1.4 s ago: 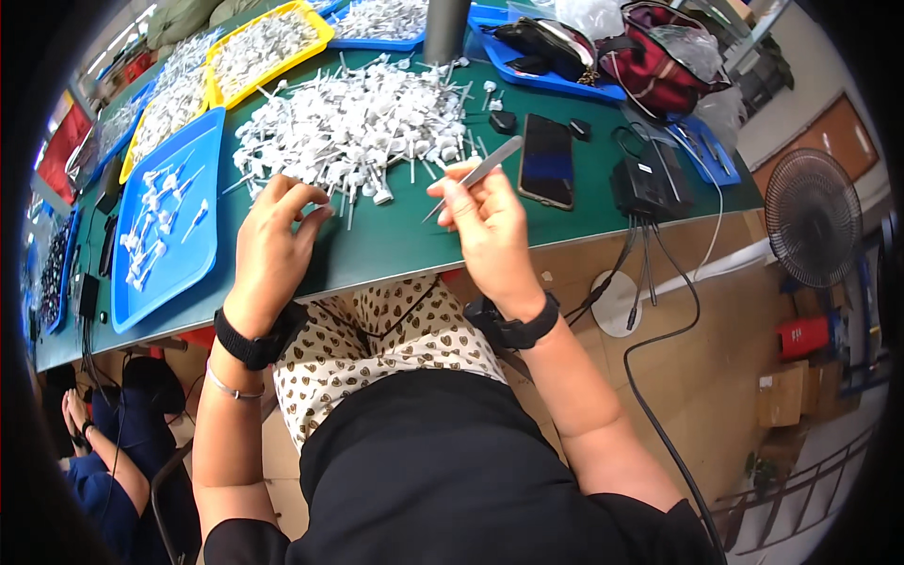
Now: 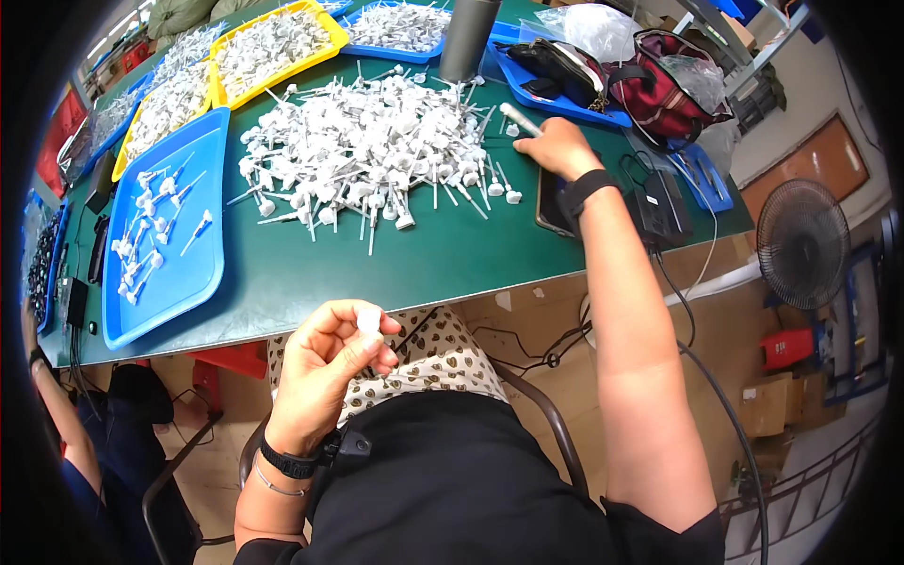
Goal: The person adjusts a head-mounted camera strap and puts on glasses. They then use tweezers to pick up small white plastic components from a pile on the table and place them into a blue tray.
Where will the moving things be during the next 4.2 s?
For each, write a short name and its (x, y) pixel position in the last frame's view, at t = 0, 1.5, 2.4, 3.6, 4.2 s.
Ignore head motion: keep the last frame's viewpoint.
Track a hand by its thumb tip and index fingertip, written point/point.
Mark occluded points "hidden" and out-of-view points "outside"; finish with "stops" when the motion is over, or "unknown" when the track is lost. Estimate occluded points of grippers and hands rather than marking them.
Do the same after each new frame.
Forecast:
metal tweezers: (523, 121) (447, 332) (436, 354) (453, 358) (456, 353)
white plastic component with stem: (370, 323) (382, 363) (366, 368) (400, 363) (402, 363)
left hand: (374, 335)/(375, 314) (387, 371)/(390, 357) (389, 369)/(394, 355) (409, 365)/(413, 347) (410, 366)/(415, 351)
right hand: (518, 148)/(539, 142) (441, 328)/(434, 332) (412, 368)/(403, 343) (413, 369)/(409, 354) (416, 363)/(412, 353)

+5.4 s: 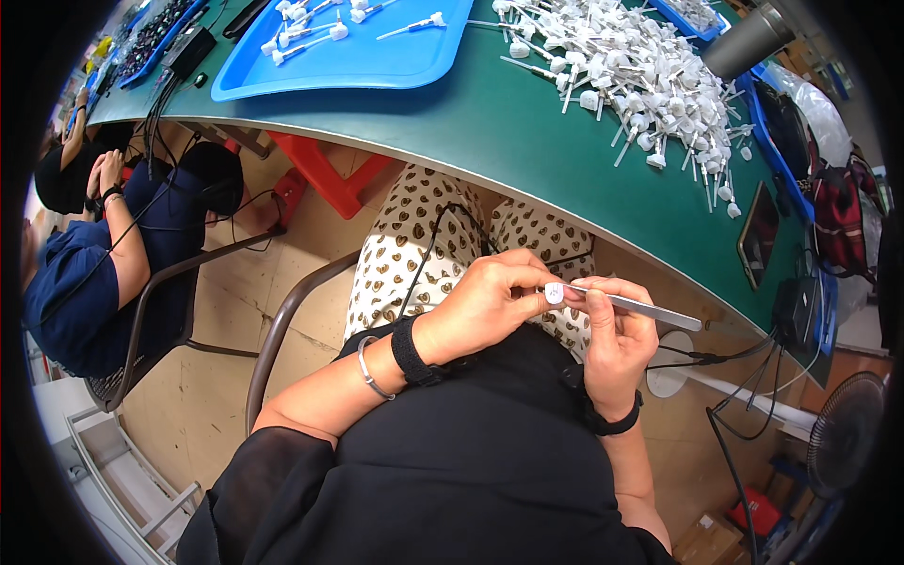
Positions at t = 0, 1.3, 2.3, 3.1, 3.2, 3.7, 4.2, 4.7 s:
metal tweezers: (633, 305) (655, 239) (702, 220) (658, 248) (660, 251) (655, 285) (614, 285) (527, 289)
white plastic component with stem: (554, 294) (545, 235) (578, 304) (498, 195) (522, 214) (559, 249) (446, 135) (538, 160)
left hand: (557, 298)/(565, 289) (549, 261)/(560, 251) (581, 319)/(590, 326) (496, 212)/(516, 201) (522, 234)/(536, 222) (558, 264)/(570, 250) (452, 149)/(492, 137) (528, 155)/(533, 129)
right hand: (595, 294)/(594, 283) (648, 233)/(631, 214) (676, 199)/(672, 181) (655, 240)/(641, 213) (651, 246)/(639, 217) (607, 270)/(611, 247) (597, 303)/(578, 279) (524, 317)/(499, 308)

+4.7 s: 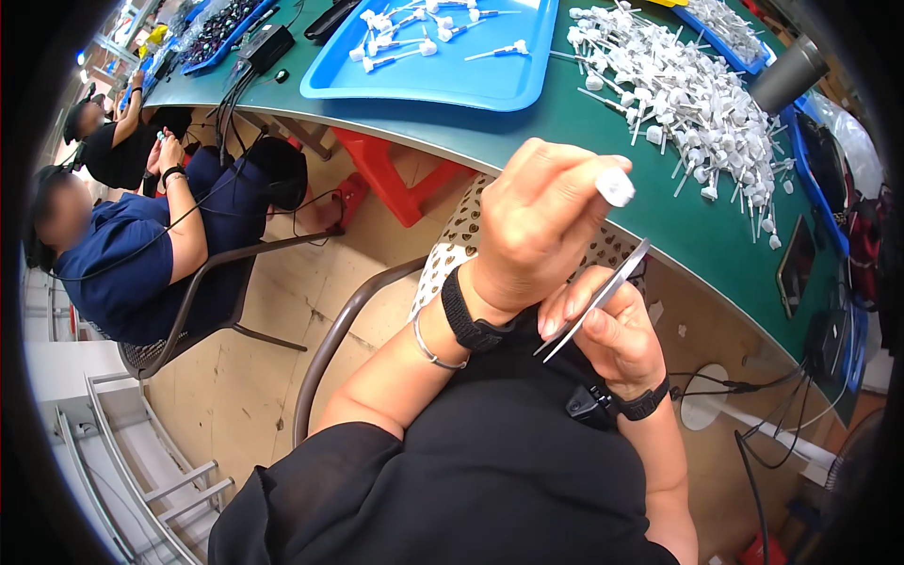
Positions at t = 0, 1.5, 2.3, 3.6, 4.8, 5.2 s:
metal tweezers: (597, 299) (676, 282) (660, 288) (703, 313) (703, 300) (703, 299)
white plastic component with stem: (614, 188) (516, 134) (568, 122) (621, 259) stops
left hand: (605, 183)/(613, 161) (538, 144)/(557, 131) (597, 151)/(603, 135) (611, 266)/(632, 243) (610, 273)/(623, 253) (608, 275)/(622, 257)
right hand: (594, 323)/(571, 315) (691, 290)/(661, 274) (663, 303)/(635, 283) (658, 289)/(667, 271) (658, 279)/(661, 264) (658, 275)/(656, 264)

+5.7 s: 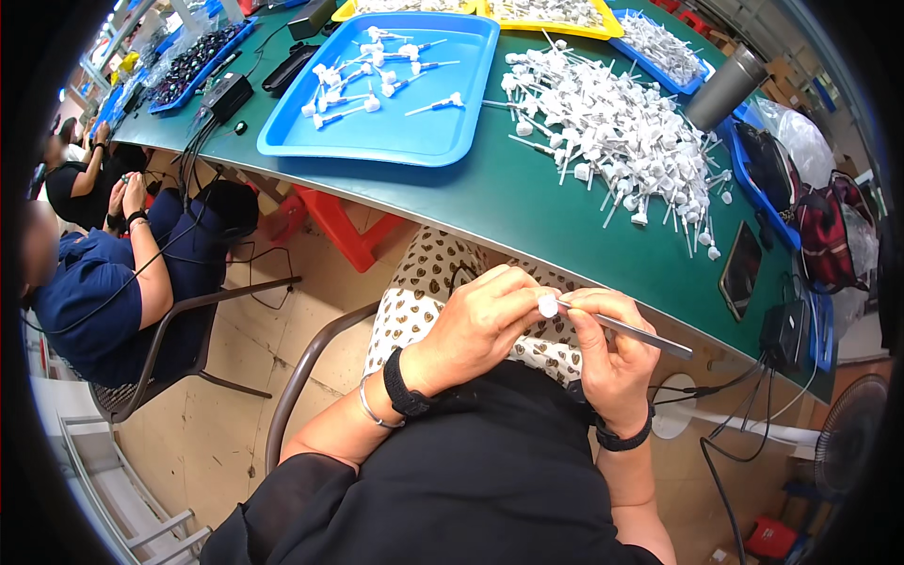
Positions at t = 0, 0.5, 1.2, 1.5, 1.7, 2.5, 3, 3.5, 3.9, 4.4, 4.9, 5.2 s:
right hand: (572, 309)/(576, 301) (580, 318)/(587, 298) (580, 312)/(579, 298) (583, 310)/(581, 298) (584, 309)/(582, 297) (588, 306)/(583, 296) (583, 307)/(580, 297) (586, 309)/(584, 300) (567, 316)/(575, 307) (589, 317)/(592, 300) (573, 318)/(579, 304) (576, 316)/(578, 303)

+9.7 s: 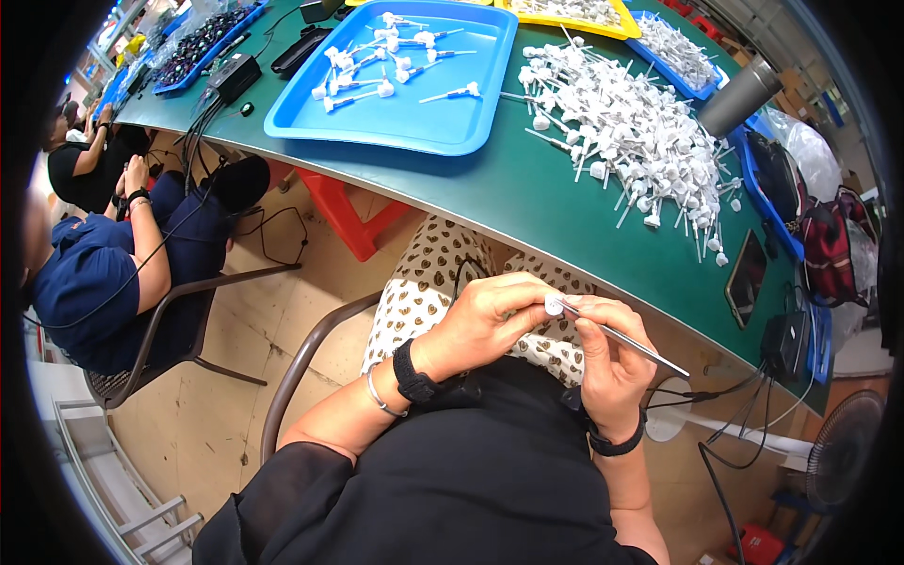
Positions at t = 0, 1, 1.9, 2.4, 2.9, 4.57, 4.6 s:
metal tweezers: (624, 339) (625, 327) (626, 327) (617, 323) (628, 329) (748, 478) (744, 471)
white plastic component with stem: (554, 304) (552, 302) (552, 304) (549, 310) (549, 301) (543, 272) (541, 272)
left hand: (549, 311)/(560, 297) (546, 309)/(556, 297) (548, 310)/(557, 298) (544, 315)/(554, 304) (547, 307)/(556, 300) (542, 281)/(552, 268) (541, 281)/(551, 269)

